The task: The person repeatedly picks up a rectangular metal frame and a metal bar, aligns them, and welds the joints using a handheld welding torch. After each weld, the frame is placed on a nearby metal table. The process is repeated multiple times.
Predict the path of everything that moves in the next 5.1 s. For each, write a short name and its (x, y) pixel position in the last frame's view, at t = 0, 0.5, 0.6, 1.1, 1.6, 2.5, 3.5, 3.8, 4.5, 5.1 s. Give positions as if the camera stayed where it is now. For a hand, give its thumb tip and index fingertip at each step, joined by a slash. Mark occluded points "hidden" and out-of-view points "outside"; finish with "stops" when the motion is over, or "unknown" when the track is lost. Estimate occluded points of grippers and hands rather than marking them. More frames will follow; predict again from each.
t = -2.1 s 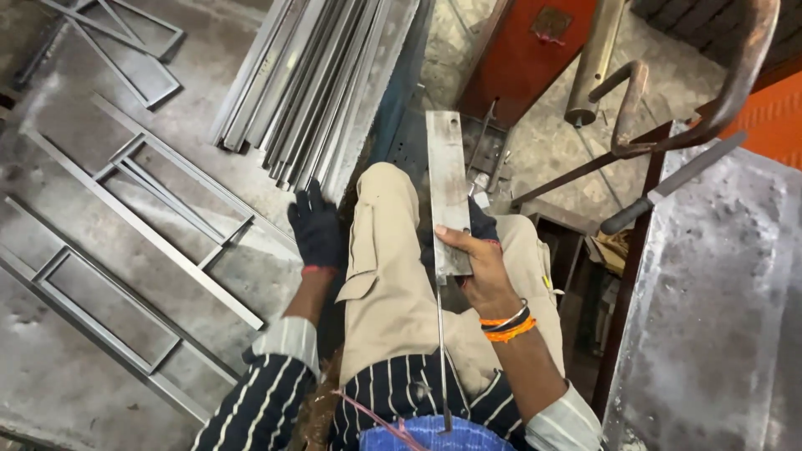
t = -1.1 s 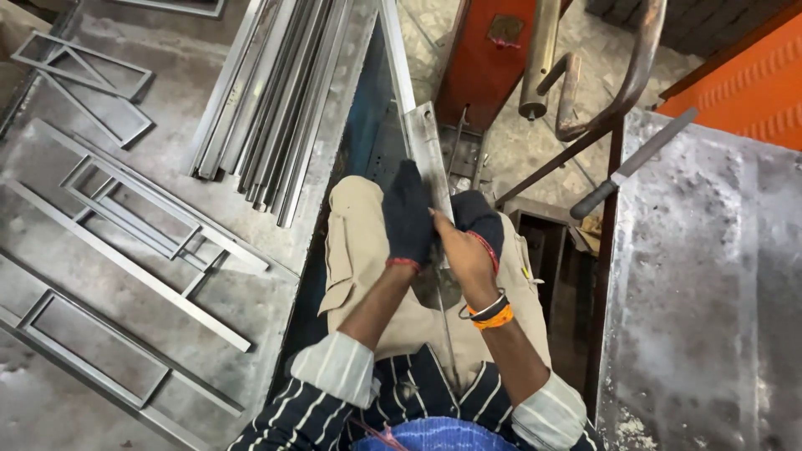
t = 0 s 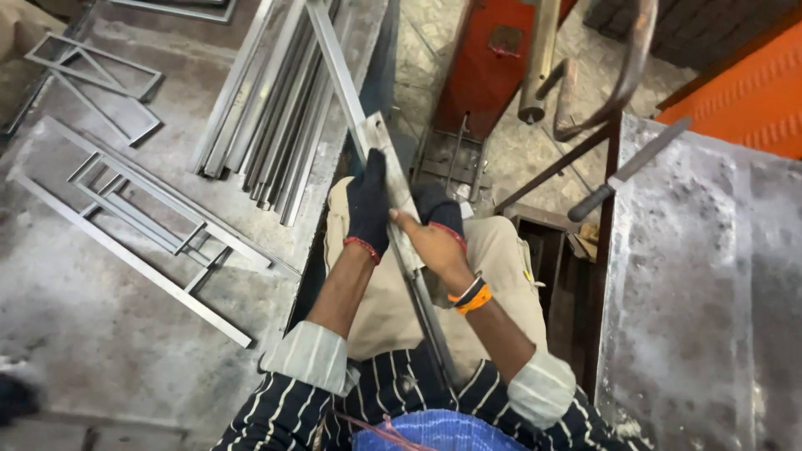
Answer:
flat metal jig plate with rod: (393, 190) (338, 205) (332, 199) (363, 197) (363, 193) (370, 185) (442, 174) (504, 172) (617, 198) (572, 213)
long metal bar: (380, 182) (328, 216) (320, 212) (342, 209) (336, 197) (358, 198) (451, 193) (524, 200) (684, 239) (625, 220)
rectangular metal frame with long rail: (138, 204) (138, 204) (138, 204) (138, 204) (126, 186) (238, 165) (409, 157) (504, 168) (674, 191) (633, 179)
left hand: (377, 156)/(391, 167) (300, 165)/(334, 176) (296, 164)/(327, 177) (197, 201)/(207, 175) (182, 199)/(194, 191) (220, 100)/(166, 44) (370, 93)/(367, 89) (448, 150)/(437, 117) (542, 158)/(536, 92) (533, 172)/(529, 119)
right hand: (404, 220)/(411, 231) (380, 233)/(358, 245) (380, 230)/(354, 250) (408, 232)/(382, 262) (408, 228)/(378, 259) (412, 230)/(378, 259) (464, 226)/(447, 248) (514, 246)/(491, 248) (599, 276)/(558, 287) (561, 283)/(539, 281)

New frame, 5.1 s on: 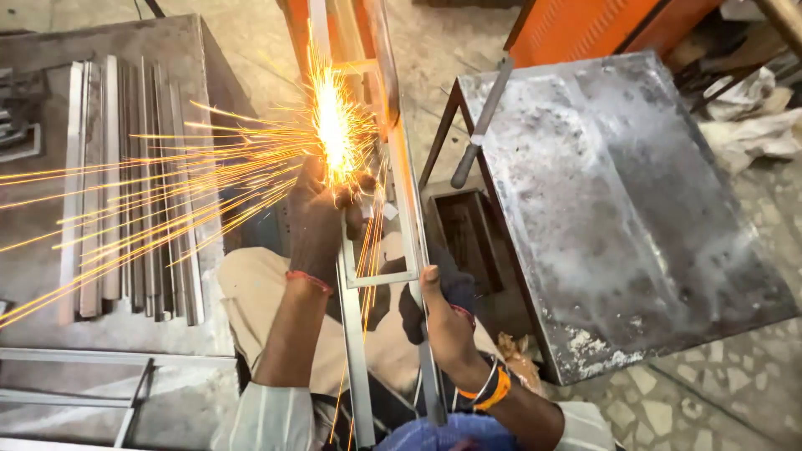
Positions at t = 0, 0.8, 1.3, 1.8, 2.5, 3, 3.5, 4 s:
flat metal jig plate with rod: (412, 200) (423, 147) (403, 96) (412, 118) (410, 227) (381, 230) (176, 354) (177, 400)
long metal bar: (405, 207) (411, 152) (387, 107) (392, 126) (395, 245) (354, 263) (57, 394) outside
rectangular metal frame with long rail: (368, 178) (370, 117) (345, 74) (347, 87) (351, 210) (306, 244) outside outside
left hand: (352, 184)/(329, 138) (357, 162)/(363, 154) (341, 103)/(343, 98) (350, 123)/(348, 116) (338, 257)/(338, 227) (310, 279)/(303, 247) (119, 380)/(116, 377) outside
right hand: (432, 266)/(414, 273) (429, 190)/(401, 198) (408, 125)/(399, 152) (425, 153)/(417, 138) (414, 308)/(393, 294) (382, 300)/(367, 293) (211, 369)/(243, 357) (217, 401)/(227, 401)

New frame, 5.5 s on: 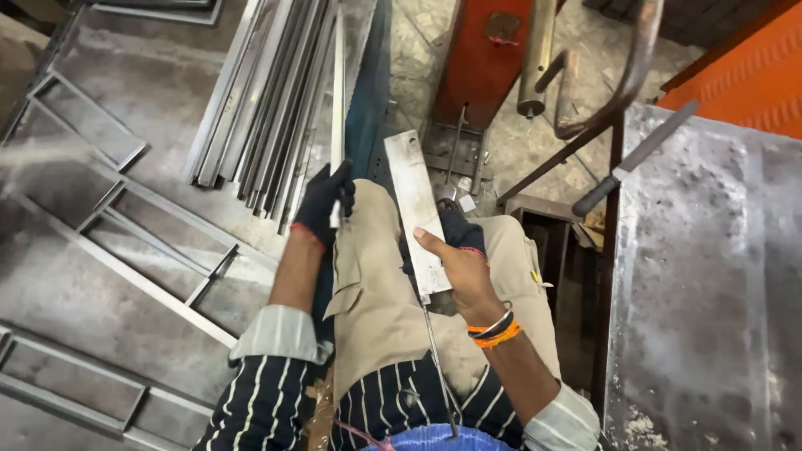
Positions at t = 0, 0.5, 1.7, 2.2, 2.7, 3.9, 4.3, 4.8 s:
flat metal jig plate with rod: (417, 213) (419, 168) (414, 150) (394, 145) (330, 187) (351, 202) (377, 188) (435, 175)
long metal bar: (338, 119) (399, 95) (409, 164) (391, 168) (330, 209) (350, 218) (371, 195) (427, 190)
rectangular metal frame with long rail: hidden (135, 231) (135, 231) (135, 231) (135, 231) (249, 186) (324, 173) (392, 167)
left hand: (348, 168)/(350, 176) (415, 200)/(403, 186) (396, 121)/(409, 117) (357, 108)/(379, 104) (275, 170)/(280, 181) (213, 108)/(165, 71) (291, 104)/(256, 63) (347, 87)/(353, 81)
right hand: (419, 236)/(412, 225) (430, 211)/(422, 208) (429, 197)/(424, 189) (442, 205)/(419, 211) (379, 234)/(353, 263) (389, 240)/(365, 271) (407, 237)/(395, 268) (457, 230)/(436, 250)

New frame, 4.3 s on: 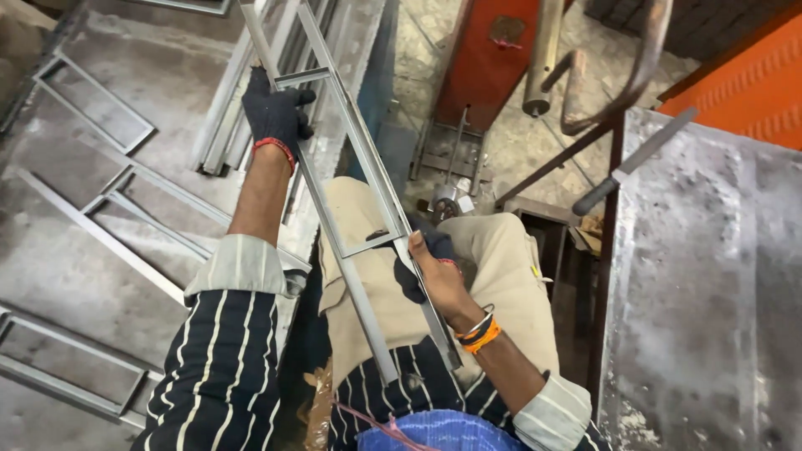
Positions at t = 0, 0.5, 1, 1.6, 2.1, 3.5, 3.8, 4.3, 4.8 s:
flat metal jig plate with rod: (386, 182) (444, 170) (555, 232) (618, 190) (587, 224) (620, 108) (625, 130) (574, 214) (558, 252)
long metal bar: (380, 188) (444, 189) (567, 254) (643, 223) (635, 246) (650, 112) (651, 141) (625, 238) (615, 275)
rectangular metal frame with long rail: (333, 165) (401, 158) (525, 203) (599, 161) (578, 186) (608, 65) (609, 86) (563, 170) (540, 202)
left hand: (302, 96)/(268, 54) (358, 79)/(364, 73) (497, 220)/(474, 152) (559, 177)/(550, 103) (545, 198)/(542, 130) (585, 66)/(580, 71) (584, 85)/(587, 82) (531, 181)/(529, 182) (510, 222)/(513, 215)
right hand: (415, 231)/(402, 262) (465, 225)/(443, 245) (558, 314)/(528, 318) (602, 265)/(558, 279) (572, 294)/(550, 295) (602, 157)/(555, 192) (608, 184)/(590, 164) (543, 290)/(521, 271) (515, 331)/(499, 314)

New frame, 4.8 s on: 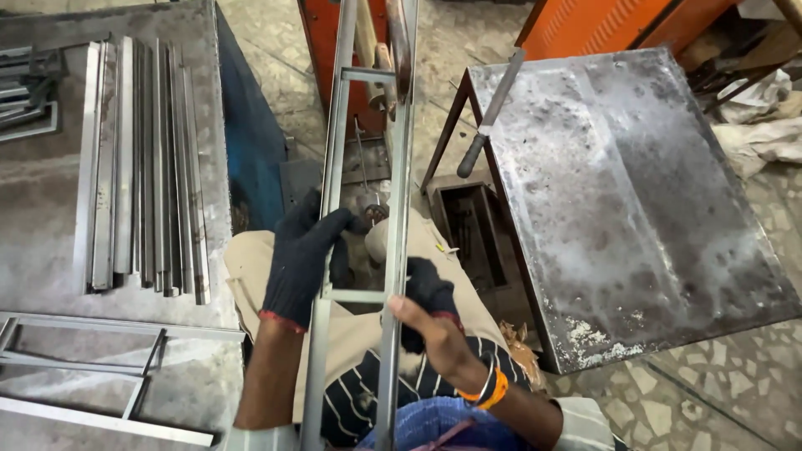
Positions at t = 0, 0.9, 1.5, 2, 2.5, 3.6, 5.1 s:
flat metal jig plate with rod: (407, 219) (276, 212) (248, 283) (234, 242) (273, 237) (290, 188) (231, 200)
long metal bar: (397, 219) (177, 253) (21, 435) outside stops
rectangular metal frame with long rail: (357, 185) (189, 221) (1, 448) outside stops
long metal bar: hidden hidden hidden hidden (178, 180) (258, 141) (235, 215)
left hand: (342, 212)/(349, 205) (227, 217)/(228, 222) (45, 445)/(38, 449) (126, 353)/(90, 355) (206, 274)/(195, 274) (267, 189)/(289, 210) (193, 178)/(228, 186)
right hand: (397, 302)/(386, 295) (285, 238)/(308, 239) (259, 296)/(259, 304) (257, 275)/(247, 278) (290, 266)/(277, 266) (307, 218)/(316, 216) (279, 224)/(266, 261)

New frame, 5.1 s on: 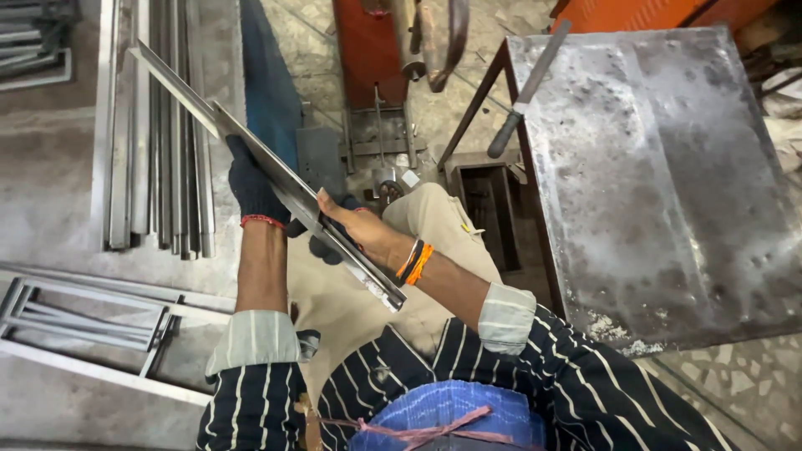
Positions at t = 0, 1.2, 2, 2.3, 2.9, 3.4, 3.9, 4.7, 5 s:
flat metal jig plate with rod: (273, 165) (275, 221) (280, 196) (287, 190) (353, 156) (441, 169) (485, 142) (485, 122) (474, 111)
long metal bar: (268, 178) (294, 237) (296, 212) (294, 198) (353, 174) (429, 179) (466, 160) (464, 142) (456, 126)
rectangular metal frame with long rail: (90, 311) (66, 308) (177, 191) (217, 179) (285, 175) (408, 177) (497, 128) (495, 78) (480, 58)
left hand: (230, 137)/(264, 148) (131, 290)/(132, 277) (150, 147)/(106, 112) (189, 135)/(145, 109) (279, 117)/(240, 101) (368, 160)/(334, 106) (413, 129)/(387, 59) (420, 108)/(414, 95) (416, 111)/(412, 82)
right hand: (321, 194)/(303, 232) (317, 232)/(304, 272) (324, 223)/(304, 262) (331, 226)/(303, 254) (392, 214)/(378, 222) (463, 249)/(432, 261) (490, 221)/(464, 245) (491, 187)/(470, 213) (479, 163)/(453, 186)

